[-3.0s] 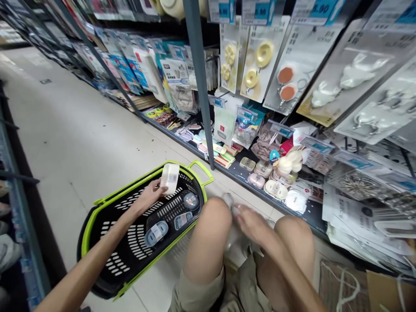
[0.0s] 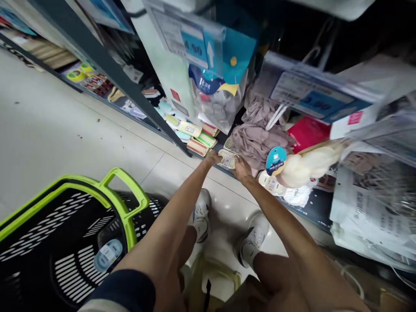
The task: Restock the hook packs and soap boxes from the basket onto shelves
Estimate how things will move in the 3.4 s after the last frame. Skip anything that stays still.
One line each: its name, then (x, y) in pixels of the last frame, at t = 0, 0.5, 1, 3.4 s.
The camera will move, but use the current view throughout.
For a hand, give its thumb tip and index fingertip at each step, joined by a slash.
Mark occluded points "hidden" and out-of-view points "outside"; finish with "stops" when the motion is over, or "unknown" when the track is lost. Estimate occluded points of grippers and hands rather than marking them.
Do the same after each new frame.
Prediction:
cream slotted soap box: (228, 159) (228, 158) (226, 159) (220, 175)
left hand: (221, 159)/(219, 158) (225, 162)/(223, 159) (218, 156)/(218, 154) (23, 272)/(12, 259)
right hand: (232, 167)/(235, 160) (230, 168)/(234, 159) (230, 168)/(232, 159) (208, 223)/(213, 215)

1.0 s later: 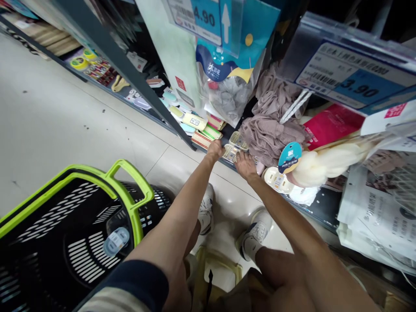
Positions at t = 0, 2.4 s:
cream slotted soap box: (231, 153) (225, 170)
left hand: (223, 150)/(223, 148) (32, 258)/(22, 245)
right hand: (235, 163)/(237, 154) (212, 218)/(217, 210)

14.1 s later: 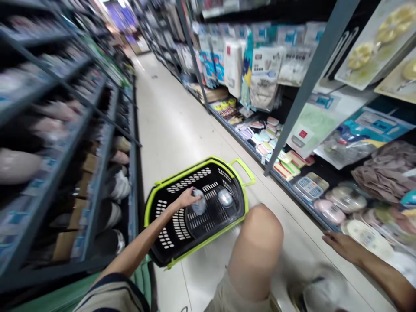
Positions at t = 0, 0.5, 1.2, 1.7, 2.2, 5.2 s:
blue-gray oval soap box: (198, 203) (352, 195) (400, 191) (350, 197) (362, 186) (325, 206)
left hand: (199, 196)/(197, 190) (352, 186)/(343, 175) (415, 185)/(390, 168) (400, 182)/(388, 178) (382, 169)/(367, 159) (322, 201)/(326, 197)
right hand: (317, 233)/(317, 235) (358, 210)/(338, 207) outside outside outside unknown

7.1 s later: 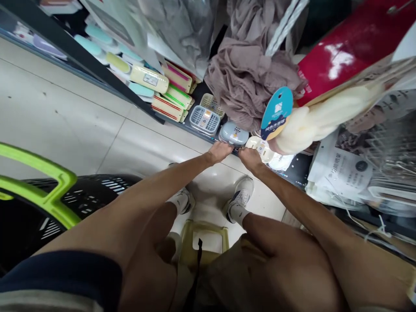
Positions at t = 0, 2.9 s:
left hand: (229, 149)/(230, 149) (220, 144)/(219, 146)

